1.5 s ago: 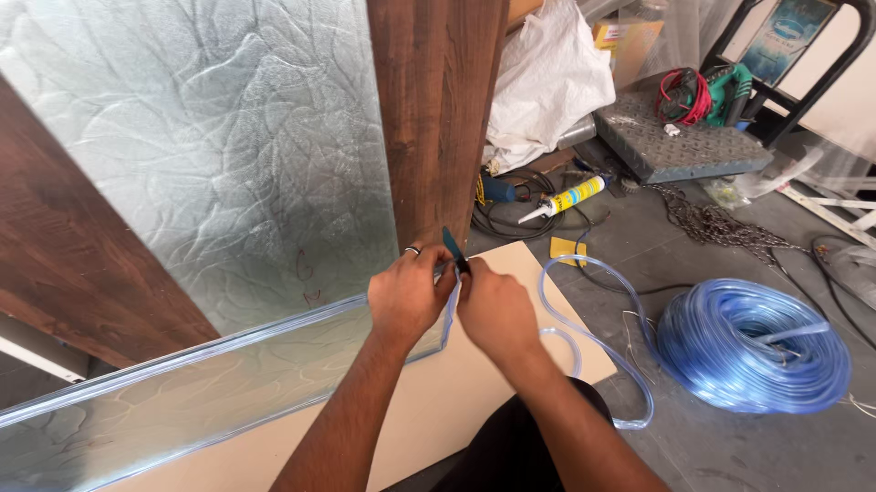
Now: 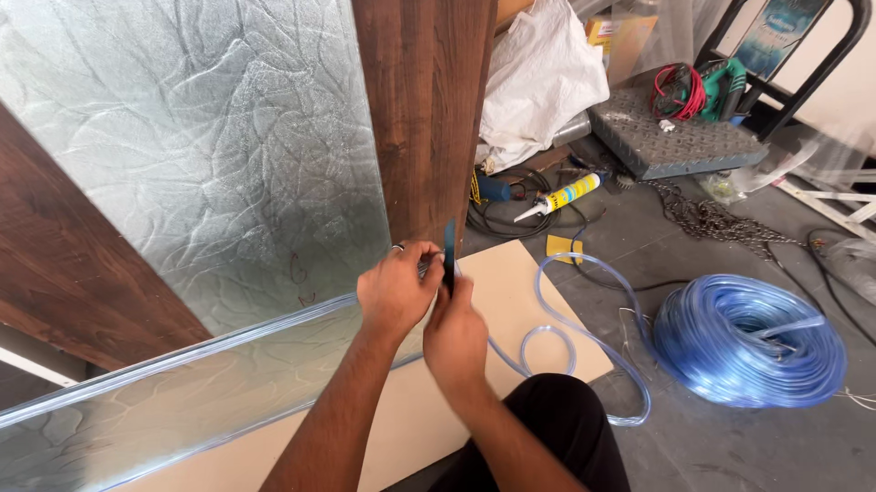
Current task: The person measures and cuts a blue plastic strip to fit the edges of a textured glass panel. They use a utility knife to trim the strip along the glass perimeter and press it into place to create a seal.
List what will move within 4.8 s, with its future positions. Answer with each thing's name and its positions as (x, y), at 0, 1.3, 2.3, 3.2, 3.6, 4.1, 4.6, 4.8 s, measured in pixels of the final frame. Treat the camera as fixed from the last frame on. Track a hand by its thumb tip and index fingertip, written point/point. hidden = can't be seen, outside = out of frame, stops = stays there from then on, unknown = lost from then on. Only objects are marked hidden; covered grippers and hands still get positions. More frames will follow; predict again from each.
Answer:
textured glass panel with blue edging: (219, 399) (225, 399) (231, 395) (241, 385) (248, 368) stops
dark blue knife blade: (449, 256) (449, 249) (459, 234) (468, 256) (466, 259) (463, 258) (471, 249) (466, 250)
loose length of blue plastic strip: (586, 332) (590, 336) (586, 335) (564, 320) stops
left hand: (439, 261)/(433, 257) (437, 261)/(432, 259) (434, 256)/(428, 253) (433, 289)/(424, 245) (432, 278)/(433, 240) (435, 275)/(436, 241) (441, 265)/(429, 264) (442, 270)/(431, 267)
right hand: (441, 294)/(451, 290) (434, 285)/(447, 282) (439, 266)/(448, 254) (458, 278)/(451, 270) (454, 278)/(447, 269) (456, 277)/(452, 259) (456, 270)/(454, 253) (450, 270)/(451, 251)

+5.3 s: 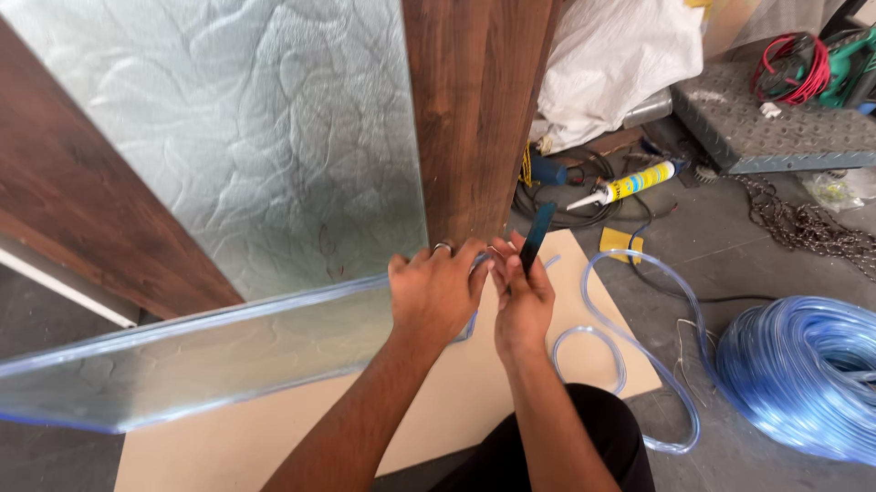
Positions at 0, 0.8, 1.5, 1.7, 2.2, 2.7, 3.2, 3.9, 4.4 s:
textured glass panel with blue edging: (253, 355) (260, 333) (213, 179) (180, 142) (172, 226) (142, 242) (135, 254) outside outside
dark blue knife blade: (537, 238) (500, 300) (443, 397) (443, 397) (443, 397) (443, 397) hidden hidden hidden
left hand: (485, 265)/(472, 250) (293, 298)/(281, 260) (52, 249)/(12, 243) (35, 271)/(14, 274) (105, 317)/(96, 317) (29, 291)/(25, 284) outside outside outside
right hand: (515, 261)/(511, 243) (454, 286)/(465, 261) (544, 71)/(606, 33) (401, 209)/(386, 196) (341, 251)/(333, 235) (318, 233)/(313, 217) (306, 210)/(306, 194) outside outside

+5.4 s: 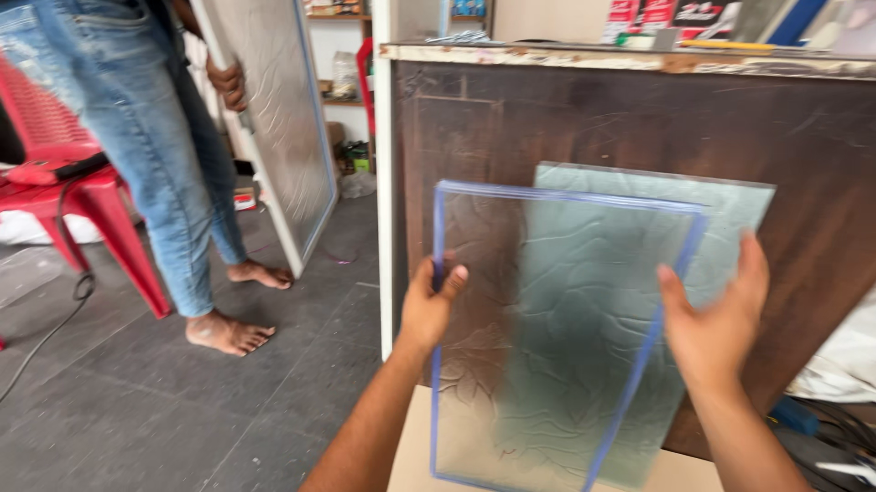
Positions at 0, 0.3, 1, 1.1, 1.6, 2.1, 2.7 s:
left hand: (464, 270)/(453, 257) (439, 218)/(445, 210) (451, 207)/(454, 203) (451, 204)/(453, 198) (444, 189)/(454, 196) (456, 209)/(460, 192) (443, 210)/(446, 200)
right hand: (666, 274)/(744, 239) (649, 333)/(653, 312) (649, 322)/(648, 312) (651, 324)/(647, 314) (660, 312)/(684, 295) (578, 222)/(576, 196) (484, 225)/(458, 183)

